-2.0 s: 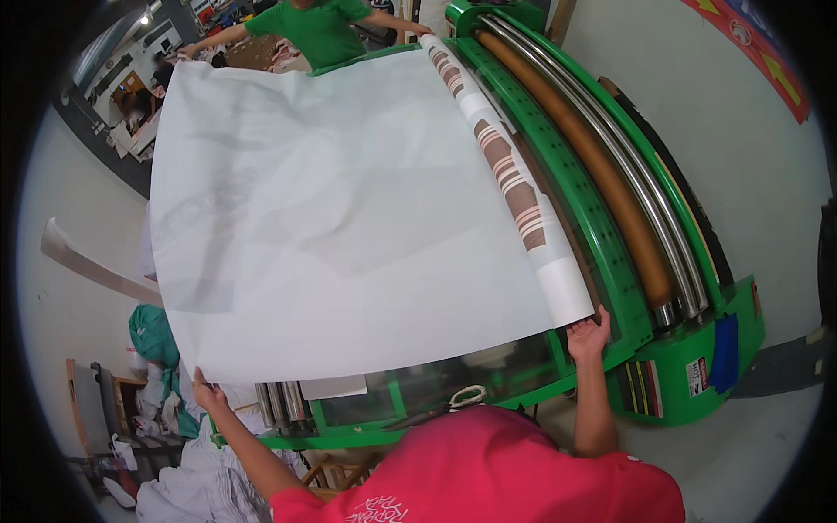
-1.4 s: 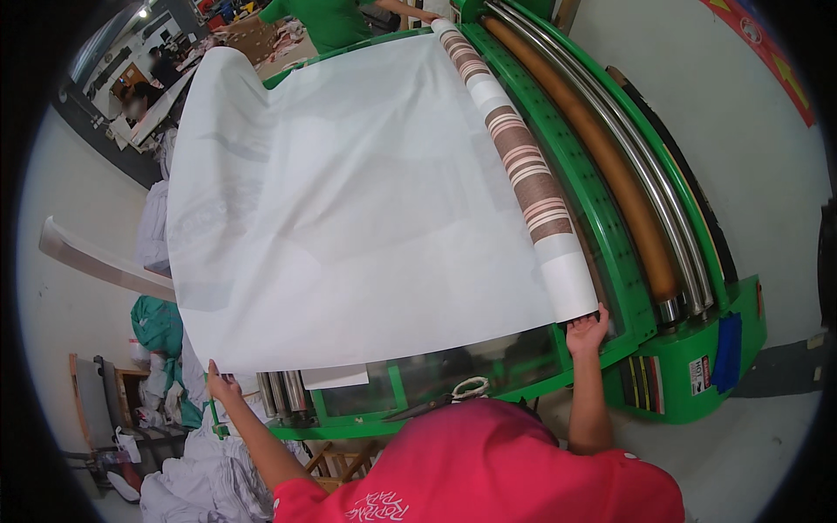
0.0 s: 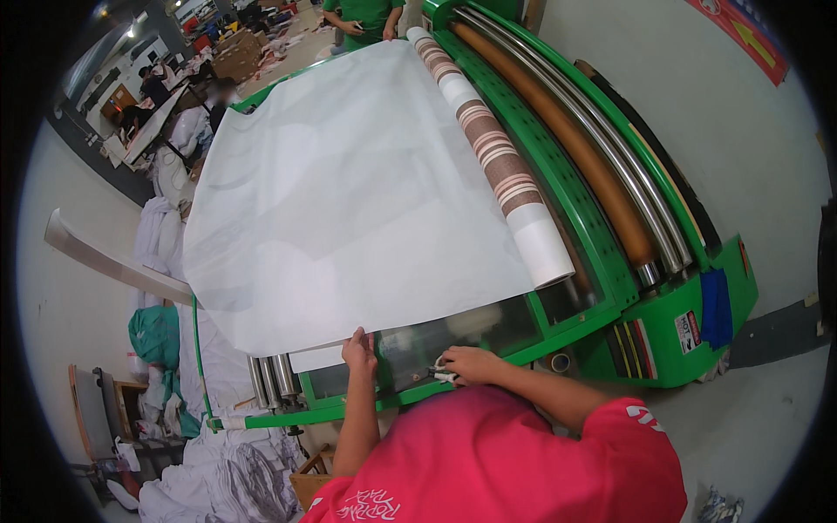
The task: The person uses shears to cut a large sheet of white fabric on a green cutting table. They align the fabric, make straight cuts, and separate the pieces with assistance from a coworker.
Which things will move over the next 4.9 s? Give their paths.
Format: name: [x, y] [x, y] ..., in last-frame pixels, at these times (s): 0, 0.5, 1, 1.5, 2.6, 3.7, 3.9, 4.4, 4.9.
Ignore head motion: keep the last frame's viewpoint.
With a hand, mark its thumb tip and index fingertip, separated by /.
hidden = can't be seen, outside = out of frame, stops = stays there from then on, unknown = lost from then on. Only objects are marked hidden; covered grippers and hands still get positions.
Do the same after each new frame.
large white printed sheet: [347, 196] [345, 201] [343, 207] [340, 209] [331, 192] [326, 198] [319, 205] [314, 210] [314, 210]
white-handled shears: [435, 374] [491, 359] [525, 353] [505, 334] [450, 165] [483, 259] [508, 328] [507, 349] [508, 340]
left hand: [359, 327]/[356, 329] [408, 312]/[409, 313] [462, 305]/[461, 309] [461, 307]/[463, 316] [464, 317]/[467, 321] [452, 312]/[464, 321] [447, 305]/[464, 314] [417, 336]/[411, 330] [408, 351]/[395, 329]
right hand: [456, 384]/[445, 371] [518, 377]/[517, 369] [536, 366]/[527, 368] [500, 344]/[504, 352] [446, 164]/[454, 182] [475, 264]/[484, 275] [499, 338]/[506, 342] [508, 369]/[521, 350] [515, 364]/[523, 344]

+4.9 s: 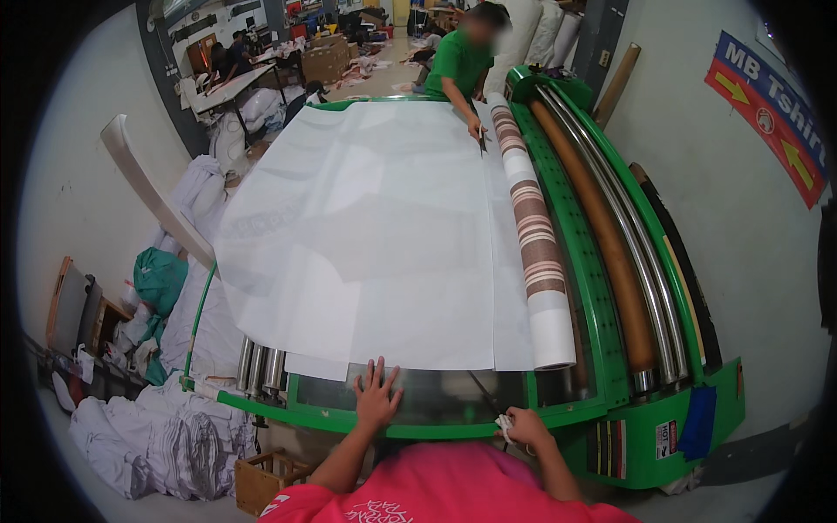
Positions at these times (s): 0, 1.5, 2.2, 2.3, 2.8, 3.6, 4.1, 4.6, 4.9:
right hand: [495, 434]/[508, 418] [502, 433]/[512, 416] [510, 429]/[516, 406] [510, 428]/[516, 406] [512, 426]/[521, 401] [510, 426]/[519, 405] [511, 426]/[520, 404] stops

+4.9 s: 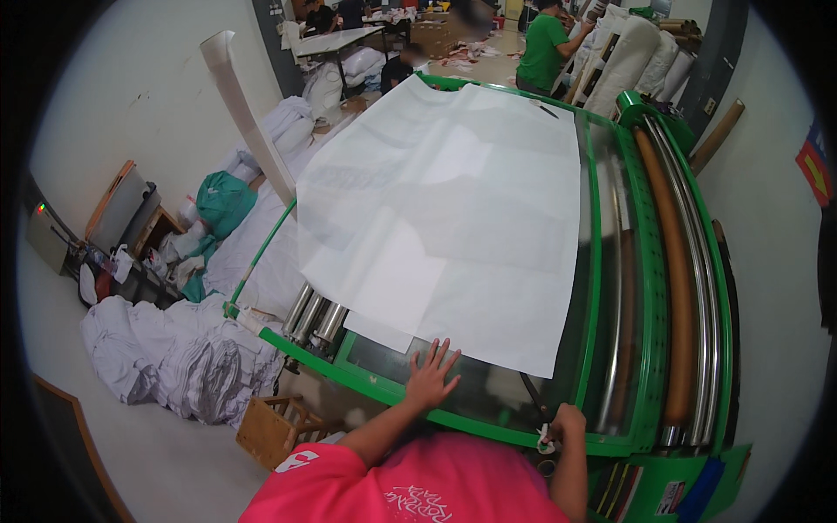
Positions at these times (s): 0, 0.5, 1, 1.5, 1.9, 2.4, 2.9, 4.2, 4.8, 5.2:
long white paper roll: [255, 137] [255, 137] [255, 137] [245, 130] [248, 122] [210, 162] [145, 222] [135, 330] [166, 361] [246, 417]
left hand: [458, 377]/[459, 350] [453, 377]/[454, 349] [277, 192]/[256, 177] [252, 105]/[224, 110] [259, 97]/[232, 99] [204, 135]/[194, 138] [126, 190]/[116, 195] [102, 297]/[94, 281] [134, 347]/[122, 325] [178, 359]/[163, 302]
right hand: [545, 442]/[563, 419] [547, 441]/[564, 418] [547, 430]/[567, 417] [472, 411]/[509, 408] [447, 409]/[486, 409] [446, 409]/[481, 400] [446, 402]/[479, 396] [465, 417]/[480, 406] [431, 434]/[444, 419] [308, 464]/[315, 408]

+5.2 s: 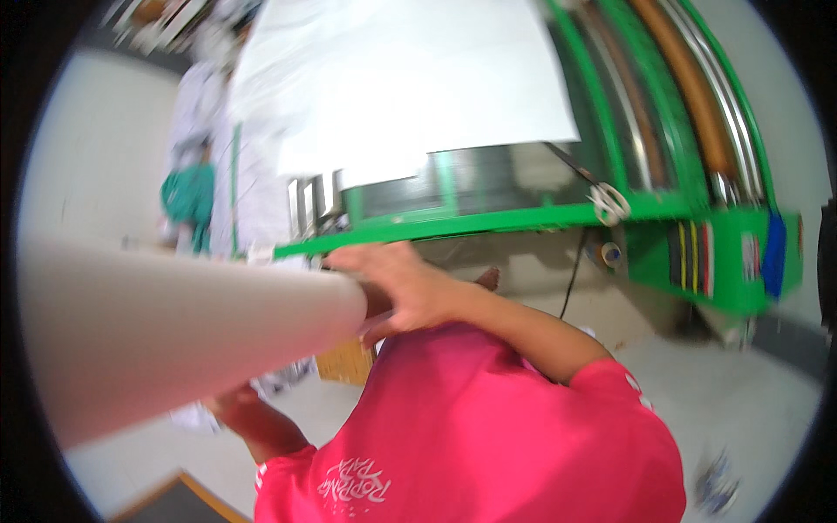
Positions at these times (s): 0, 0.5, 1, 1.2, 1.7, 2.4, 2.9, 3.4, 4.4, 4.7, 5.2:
long white paper roll: [262, 314] [423, 271] [735, 313] [744, 392] [750, 441] [782, 402] [792, 389] [791, 371] [735, 346] [735, 346] hidden
left hand: [186, 321]/[153, 288] [302, 217]/[285, 85] [588, 287]/[601, 163] [585, 236]/[592, 180] [583, 254]/[595, 226] [679, 225]/[681, 203] [687, 204]/[681, 189] [689, 205]/[685, 181] [637, 256]/[623, 241] [536, 295]/[525, 299] [475, 340]/[474, 345]
right hand: [370, 337]/[340, 263] [404, 321]/[432, 237] [631, 303]/[681, 296] [698, 348]/[716, 356] [732, 392]/[730, 419] [773, 381]/[765, 404] [786, 370]/[779, 391] [790, 358]/[782, 382] [687, 293]/[699, 290] [643, 288]/[642, 291] [594, 268]/[597, 276]

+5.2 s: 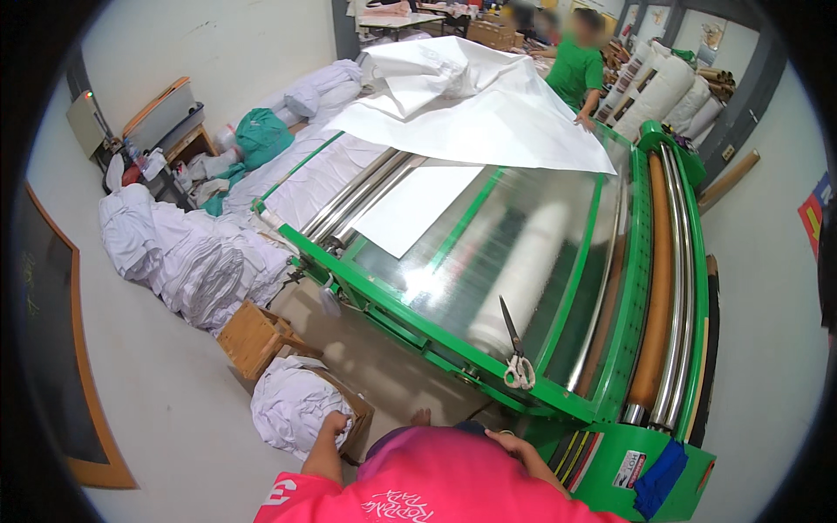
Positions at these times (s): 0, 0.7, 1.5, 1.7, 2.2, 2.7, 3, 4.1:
large white printed sheet: [471, 111] [471, 111] [471, 111] [471, 111] [471, 111] [471, 111] [489, 106] [425, 38]
left hand: [352, 419]/[348, 423] [358, 418]/[356, 424] [360, 231]/[356, 228] [364, 216]/[360, 214] [390, 252]/[390, 230] [351, 167]/[354, 184] [347, 153]/[348, 163] outside
right hand: [485, 430]/[484, 441] [464, 357]/[470, 339] [502, 337]/[521, 324] [503, 337]/[524, 326] [488, 336]/[513, 334] [486, 338]/[512, 338] [485, 331]/[512, 330] [481, 331]/[507, 334]

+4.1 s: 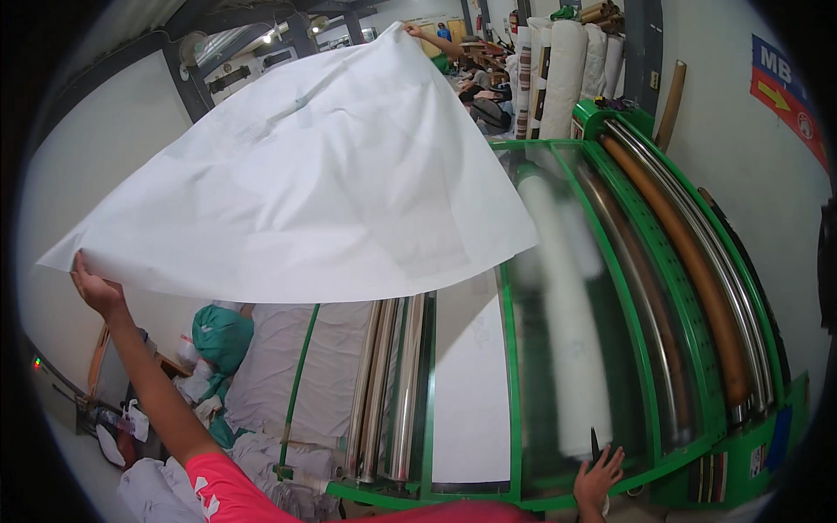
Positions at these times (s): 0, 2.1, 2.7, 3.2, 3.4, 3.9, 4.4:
large white printed sheet: [327, 183] [187, 164] [357, 267] [394, 281] [400, 268] [401, 270] [431, 277]
left hand: [79, 260]/[80, 250] [75, 295]/[69, 289] [420, 482]/[425, 474] [501, 477]/[507, 473] [514, 470]/[524, 464] [463, 484]/[479, 470] [356, 281]/[383, 286]
right hand: [587, 465]/[612, 449] [591, 458]/[615, 445] [560, 413]/[562, 396] [373, 380]/[369, 361] [379, 358]/[379, 352] [395, 310]/[398, 304] [463, 323]/[470, 327]

